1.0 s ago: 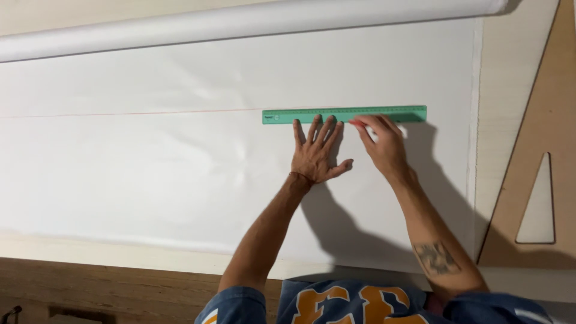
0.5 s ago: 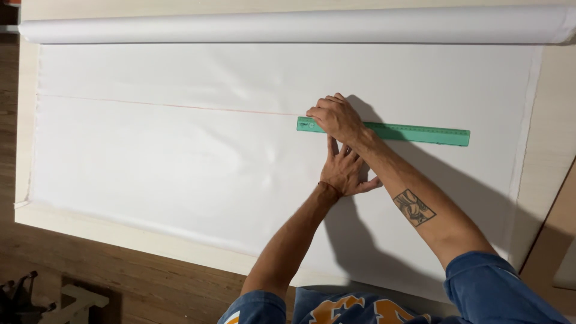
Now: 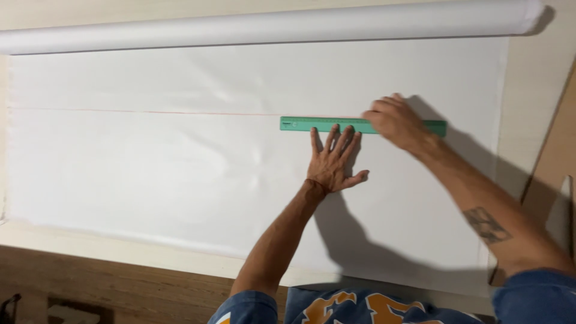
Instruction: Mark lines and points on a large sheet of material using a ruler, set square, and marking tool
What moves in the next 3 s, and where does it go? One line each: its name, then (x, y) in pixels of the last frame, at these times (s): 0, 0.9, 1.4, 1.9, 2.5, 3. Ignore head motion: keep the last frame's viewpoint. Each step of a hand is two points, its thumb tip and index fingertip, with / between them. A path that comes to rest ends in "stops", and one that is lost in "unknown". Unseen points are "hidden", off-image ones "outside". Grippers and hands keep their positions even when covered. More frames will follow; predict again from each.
green plastic ruler: (363, 126) (387, 130) (426, 131) (429, 128) (426, 129) (423, 129)
red marking chalk: (366, 116) (519, 133) (540, 131) (510, 128) (436, 119) (468, 122)
left hand: (366, 173)/(360, 133) (393, 177)/(384, 138) (431, 178)/(421, 138) stops
right hand: (369, 122)/(367, 121) (526, 133)/(517, 133) (543, 131)/(542, 128) (507, 128)/(508, 125) (439, 120)/(436, 118) (477, 127)/(470, 125)

